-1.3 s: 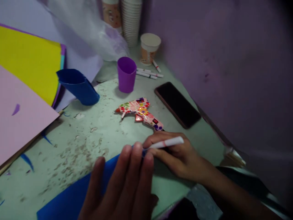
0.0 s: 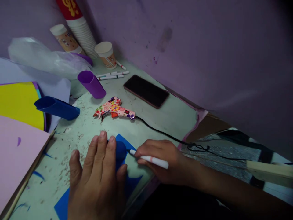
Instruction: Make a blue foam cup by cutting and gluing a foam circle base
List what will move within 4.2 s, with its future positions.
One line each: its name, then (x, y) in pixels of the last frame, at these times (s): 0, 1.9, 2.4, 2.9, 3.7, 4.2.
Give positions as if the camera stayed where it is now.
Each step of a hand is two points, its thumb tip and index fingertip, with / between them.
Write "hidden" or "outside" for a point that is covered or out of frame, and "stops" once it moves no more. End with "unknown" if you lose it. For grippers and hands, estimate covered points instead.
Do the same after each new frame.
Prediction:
white marker pen: (149, 159) hidden (132, 160) (150, 209) (135, 180) (143, 162)
open blue foam tube: (120, 152) hidden (122, 149) (121, 152) (119, 159) (120, 157)

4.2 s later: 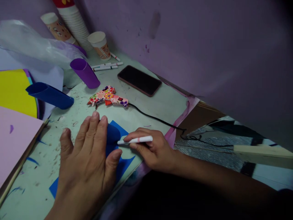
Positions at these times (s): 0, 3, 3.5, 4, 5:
white marker pen: (135, 141) (37, 141) (59, 91) (77, 77) (98, 61)
open blue foam tube: (113, 136) hidden (89, 135) (10, 143) outside
right hand: (131, 144)/(123, 142) (76, 127)/(78, 130) (84, 79)/(81, 75) (100, 71)/(102, 72) (107, 66)/(106, 63)

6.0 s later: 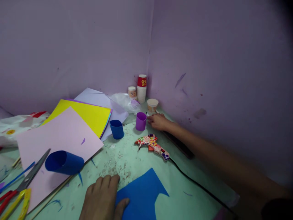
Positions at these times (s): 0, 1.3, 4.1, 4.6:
white marker pen: (149, 116) (148, 124) stops
blue foam sheet: (140, 197) outside (109, 166) (101, 174)
red and yellow handled scissors: (23, 186) (23, 186) (28, 213) (48, 192)
left hand: (121, 194)/(120, 180) (93, 193)/(89, 199) (45, 204)/(51, 196) (86, 182)/(64, 178)
right hand: (148, 123)/(147, 120) (126, 170)/(125, 171) (145, 193)/(133, 181) (127, 187)/(119, 181)

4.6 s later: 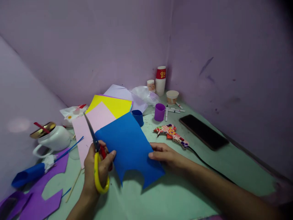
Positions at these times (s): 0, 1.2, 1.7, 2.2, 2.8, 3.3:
blue foam sheet: (128, 147) (164, 120) (180, 121) (174, 127) (172, 127) (168, 123)
red and yellow handled scissors: (97, 152) (98, 152) (120, 163) (126, 164) (125, 165) (120, 167)
left hand: (118, 149)/(105, 144) (108, 145)/(109, 142) (120, 164)/(121, 148) (127, 165)/(128, 148) (122, 168)/(129, 154) (121, 168)/(128, 166)
right hand: (148, 157)/(142, 154) (153, 135)/(157, 147) (161, 134)/(157, 146) (154, 141)/(152, 155) (155, 141)/(153, 154) (156, 138)/(157, 151)

